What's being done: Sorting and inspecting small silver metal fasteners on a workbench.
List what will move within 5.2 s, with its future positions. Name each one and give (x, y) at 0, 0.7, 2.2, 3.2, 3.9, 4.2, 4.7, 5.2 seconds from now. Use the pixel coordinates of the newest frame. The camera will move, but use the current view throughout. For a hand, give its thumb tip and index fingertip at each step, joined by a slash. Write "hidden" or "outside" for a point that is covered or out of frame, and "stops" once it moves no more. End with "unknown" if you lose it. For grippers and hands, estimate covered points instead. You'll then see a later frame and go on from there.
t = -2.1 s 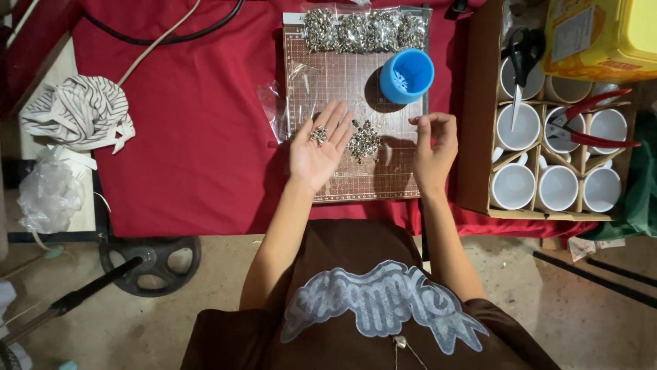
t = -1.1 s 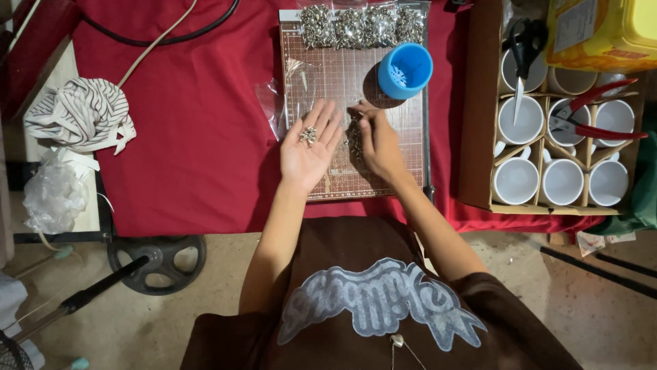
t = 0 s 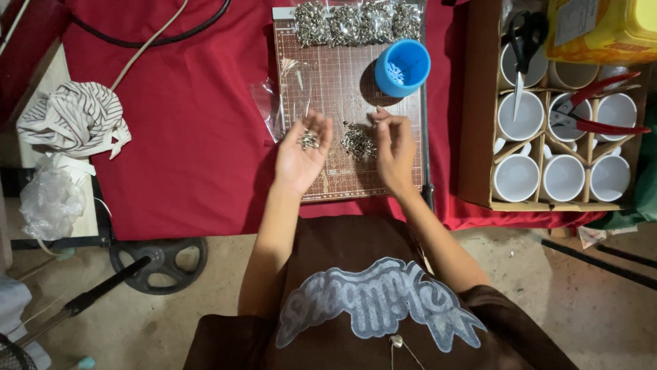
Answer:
pile of silver fasteners: (358, 142) (361, 146) hidden hidden (375, 142) (365, 147) (353, 152) (340, 156)
empty clear plastic bag: (294, 92) (294, 92) (294, 92) (338, 110) (312, 81) (330, 87) stops
left hand: (301, 116)/(314, 113) (306, 120)/(331, 107) (281, 131)/(277, 128) (316, 125)/(320, 107) (311, 105)/(294, 73) (320, 113)/(293, 73) (328, 134)/(329, 115) (337, 152)/(330, 125)
right hand: (382, 123)/(379, 123) (357, 145)/(361, 136) (347, 143)/(346, 134) (345, 118)/(342, 116) (368, 164)/(383, 123) (349, 157)/(364, 117) (337, 157)/(335, 142) (374, 154)/(373, 144)

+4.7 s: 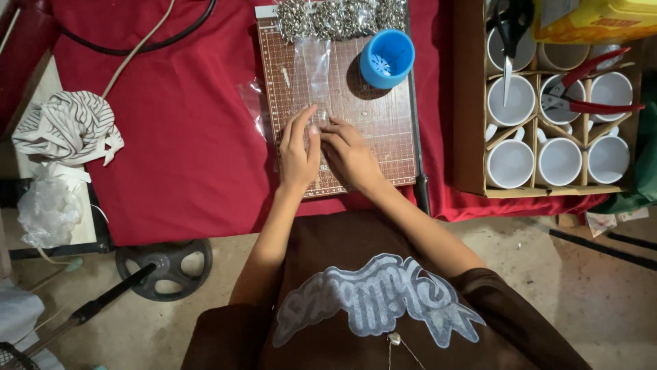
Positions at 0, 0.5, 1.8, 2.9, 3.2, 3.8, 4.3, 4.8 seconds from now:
pile of silver fasteners: (339, 143) (325, 149) stops
left hand: (312, 127)/(312, 108) (323, 145)/(315, 119) (342, 160)/(331, 127) (341, 159)/(334, 134) stops
right hand: (325, 150)/(321, 135) (361, 145)/(359, 135) (366, 137)/(375, 123) (361, 152)/(361, 145) (356, 153)/(356, 146) (368, 142)/(367, 133) (356, 152)/(357, 146) (358, 149)/(357, 144)

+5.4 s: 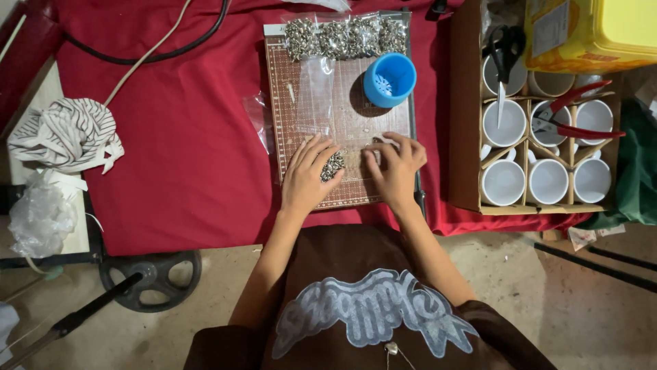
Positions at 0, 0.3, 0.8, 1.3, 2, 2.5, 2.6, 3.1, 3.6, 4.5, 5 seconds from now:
left hand: (341, 170)/(336, 147) (334, 163)/(335, 145) (329, 161)/(333, 143) (327, 159)/(331, 139) (330, 164)/(326, 135) (318, 158)/(316, 130) stops
right hand: (368, 155)/(371, 150) (347, 169)/(351, 162) (349, 163)/(353, 152) (347, 163)/(350, 154) (345, 157)/(345, 150) (347, 156)/(347, 149) (344, 156)/(345, 151) (368, 150)/(374, 146) (359, 154)/(363, 149) (354, 156)/(355, 150) (348, 167)/(347, 159)

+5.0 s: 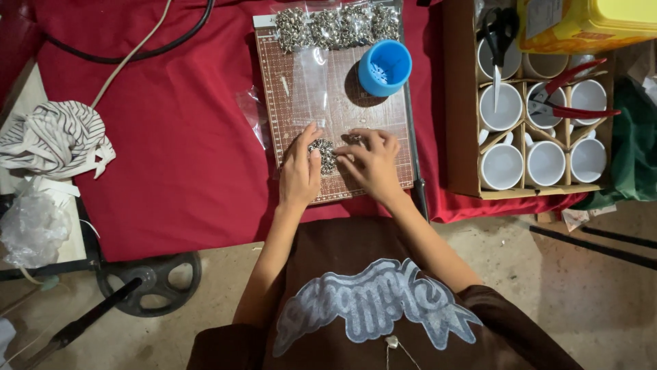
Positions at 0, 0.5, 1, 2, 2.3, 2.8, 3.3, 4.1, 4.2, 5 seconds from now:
right hand: (342, 159)/(341, 152) (350, 150)/(351, 141) (348, 156)/(352, 152) (337, 150)/(339, 143) (350, 141)/(354, 136) (348, 149)/(353, 144) (337, 146)/(339, 140) (348, 157)/(351, 151) (352, 155)/(353, 147) (349, 158)/(352, 153)

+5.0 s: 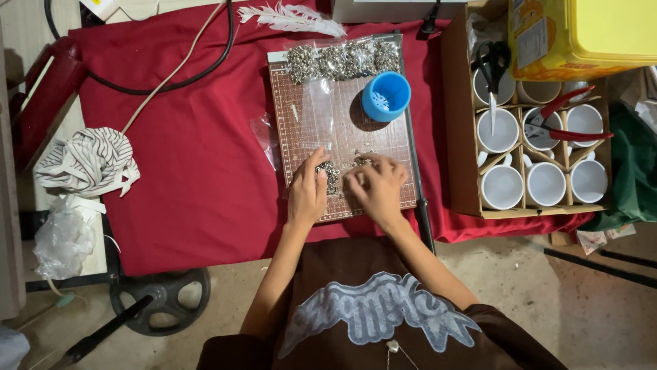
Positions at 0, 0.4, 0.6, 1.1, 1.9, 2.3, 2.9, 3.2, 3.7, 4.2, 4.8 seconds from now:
right hand: (351, 179)/(354, 174) (364, 181)/(369, 167) (371, 182)/(374, 170) (342, 205)/(345, 197) (355, 170)/(354, 162) (341, 179)/(344, 173) (344, 179)/(342, 168) (340, 182)/(336, 174) (345, 171)/(347, 162) stops

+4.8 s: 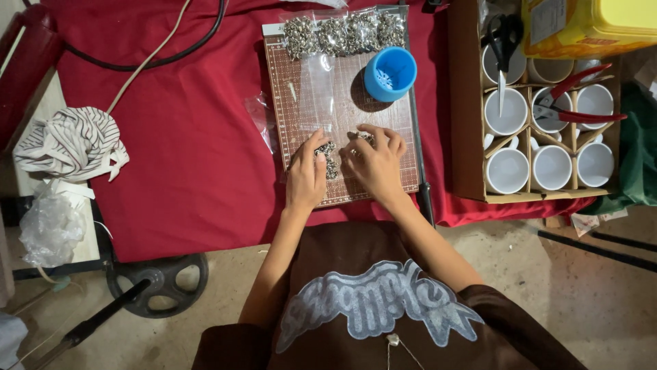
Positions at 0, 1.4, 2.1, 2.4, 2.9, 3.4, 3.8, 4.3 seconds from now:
left hand: (320, 153)/(318, 129) (319, 154)/(317, 130) (319, 153)/(317, 129) (319, 153)/(316, 129) (327, 155)/(320, 130) (332, 159)/(327, 130) (331, 157)/(324, 132) (337, 162)/(322, 133)
right hand: (348, 155)/(351, 148) (350, 146)/(350, 136) (335, 148)/(335, 140) (331, 149)/(335, 139) (355, 153)/(354, 144) (346, 170)/(345, 163) (356, 168)/(362, 160) (363, 161)/(369, 155)

